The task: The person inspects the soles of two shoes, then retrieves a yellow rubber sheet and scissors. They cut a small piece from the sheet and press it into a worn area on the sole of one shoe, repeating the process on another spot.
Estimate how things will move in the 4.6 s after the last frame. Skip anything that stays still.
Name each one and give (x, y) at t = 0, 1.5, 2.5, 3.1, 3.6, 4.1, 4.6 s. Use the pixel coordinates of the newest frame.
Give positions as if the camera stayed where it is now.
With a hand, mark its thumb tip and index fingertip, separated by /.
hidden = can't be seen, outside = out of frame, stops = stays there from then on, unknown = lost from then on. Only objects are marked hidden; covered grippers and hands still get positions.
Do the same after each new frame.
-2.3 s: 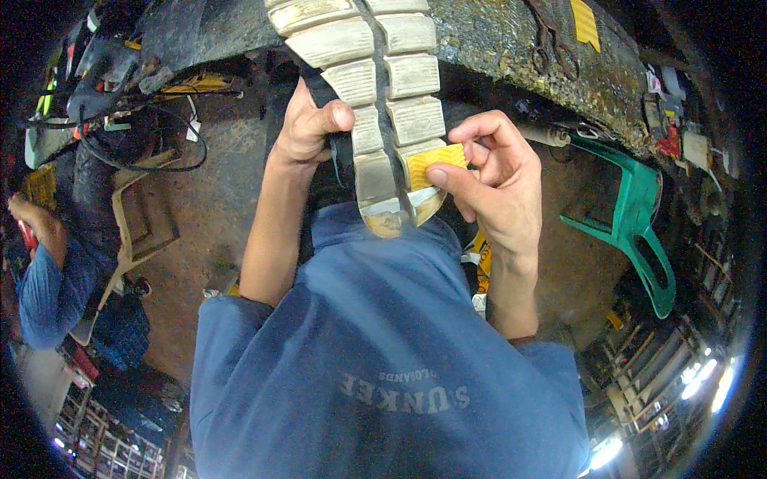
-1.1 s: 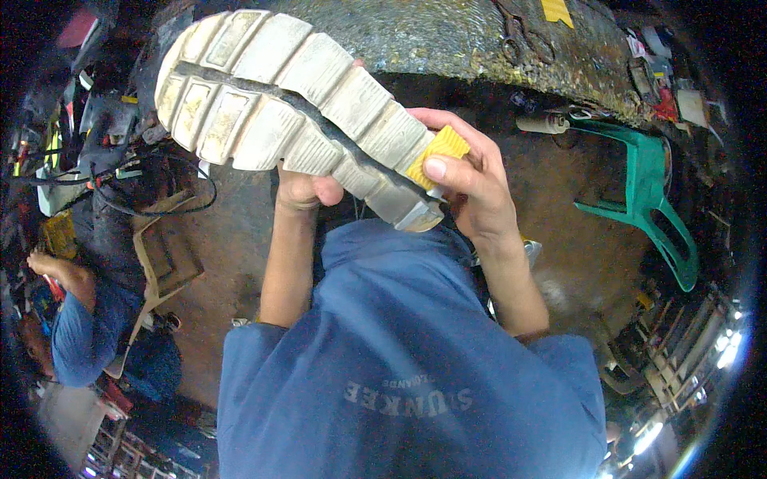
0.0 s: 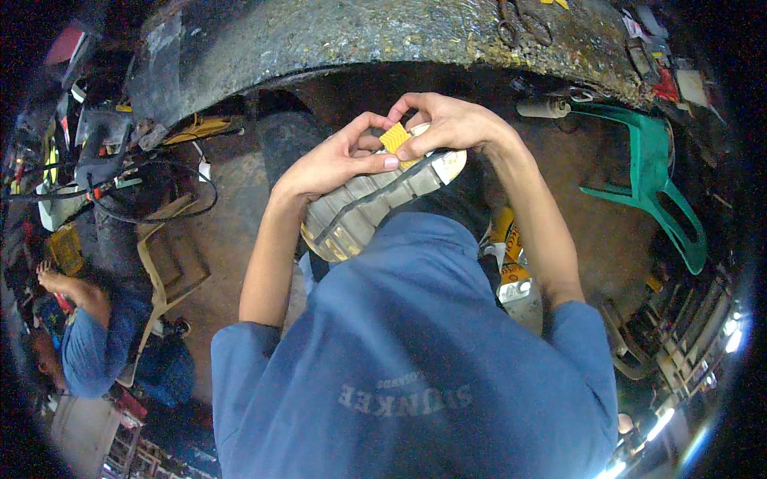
dark sneaker with white segmented sole: (378, 198) (351, 189) (401, 191) (403, 190) (338, 183) stops
small yellow rubber patch: (395, 139) (335, 221) (410, 232) (408, 235) (328, 156) (330, 145) (337, 142)
left hand: (400, 162)/(397, 132) (342, 236)/(310, 199) (394, 246)/(379, 235) (403, 245)/(386, 229) (323, 158)/(317, 152) (324, 146)/(318, 139) (331, 143)/(322, 135)
right hand: (402, 158)/(393, 124) (385, 222)/(352, 138) (427, 234)/(412, 168) (428, 236)/(415, 173) (355, 158)/(352, 99) (358, 181)/(358, 97) (369, 191)/(368, 100)

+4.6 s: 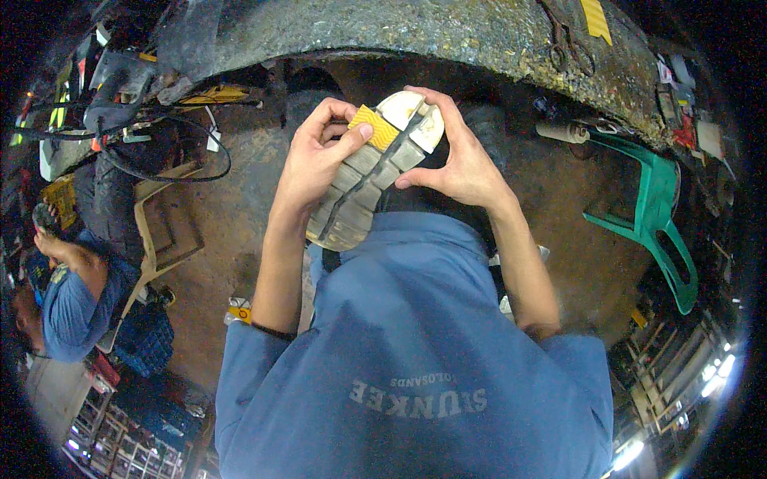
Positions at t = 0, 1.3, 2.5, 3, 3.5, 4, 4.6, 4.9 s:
dark sneaker with white segmented sole: (374, 168) (375, 188) (375, 187) (377, 184) (376, 185) (377, 187) (464, 173) (497, 158)
small yellow rubber patch: (374, 128) (402, 132) (316, 153) (315, 202) (316, 216) (284, 174) outside hidden
left hand: (368, 128)/(359, 119) (401, 131)/(391, 128) (302, 149)/(312, 144) (302, 195)/(305, 194) (301, 212)/(304, 210) (283, 161)/(286, 150) outside outside
right hand: (399, 183)/(413, 92) (414, 186)/(416, 109) (424, 179)/(425, 112) (425, 173)/(424, 114) (425, 174)/(423, 115) (427, 191)/(425, 120) (507, 210)/(560, 138) (540, 208)/(598, 151)

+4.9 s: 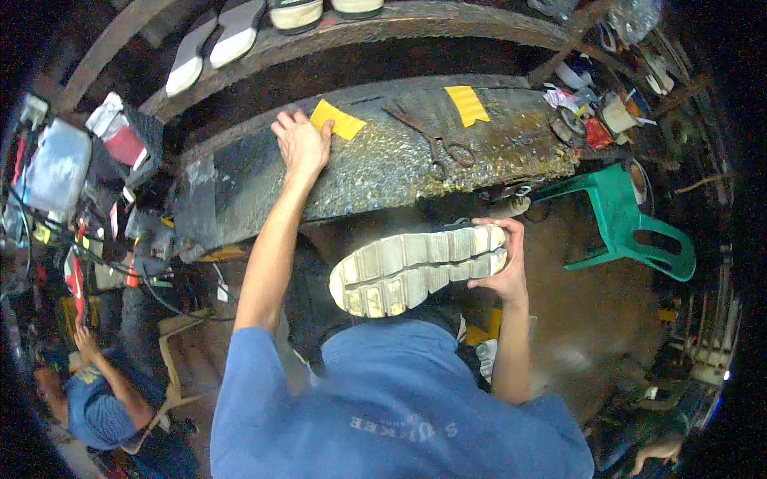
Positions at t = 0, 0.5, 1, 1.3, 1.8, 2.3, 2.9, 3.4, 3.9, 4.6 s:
dark sneaker with white segmented sole: (417, 267) (434, 246) (437, 227) (353, 217) (300, 252) (304, 265) (314, 274) (314, 276) (309, 275) (268, 248)
L-shaped yellow rubber sheet: (339, 121) (374, 88) (414, 91) (414, 91) (414, 91) (407, 90) (413, 91) (425, 84) (417, 81) (368, 266)
left hand: (328, 124)/(302, 115) (360, 81)/(343, 77) (369, 94)/(383, 91) (298, 255)/(299, 198) (242, 237)/(261, 211) (256, 256)/(273, 233) (270, 261)/(286, 242) (274, 260)/(290, 242) (264, 264)/(279, 240) (205, 268)/(213, 232)
right hand: (464, 289)/(497, 221) (480, 281)/(518, 225) (479, 273)/(522, 222) (402, 266)/(442, 200) (468, 90)/(487, 85) (423, 92)/(428, 88) (419, 91)/(429, 79) (436, 75)/(444, 69) (416, 79)/(436, 70) (389, 231)/(386, 211)

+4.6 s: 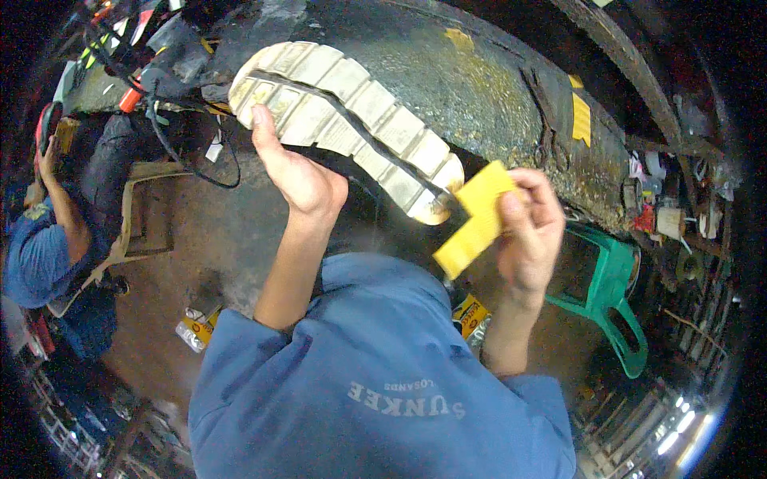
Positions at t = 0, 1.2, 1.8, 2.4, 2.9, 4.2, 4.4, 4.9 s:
dark sneaker with white segmented sole: (348, 126) (405, 138) (407, 138) (411, 140) (411, 152) (411, 154) (406, 156) (420, 158)
L-shaped yellow rubber sheet: (478, 216) (420, 220) (427, 214) (432, 216) (435, 225) stops
left hand: (250, 111)/(280, 72) (354, 175)/(413, 134) (367, 180)/(414, 137) (373, 189)/(411, 138) (373, 211)/(415, 159) (386, 229)/(409, 167) (351, 202)/(402, 160) (334, 190)/(414, 163)
right hand: (508, 192)/(511, 170) (442, 198)/(442, 185) (450, 193)/(449, 180) (448, 192)/(449, 181) (442, 206)/(453, 197) (444, 206)/(455, 199) (442, 205)/(452, 198) (451, 203)/(454, 191)

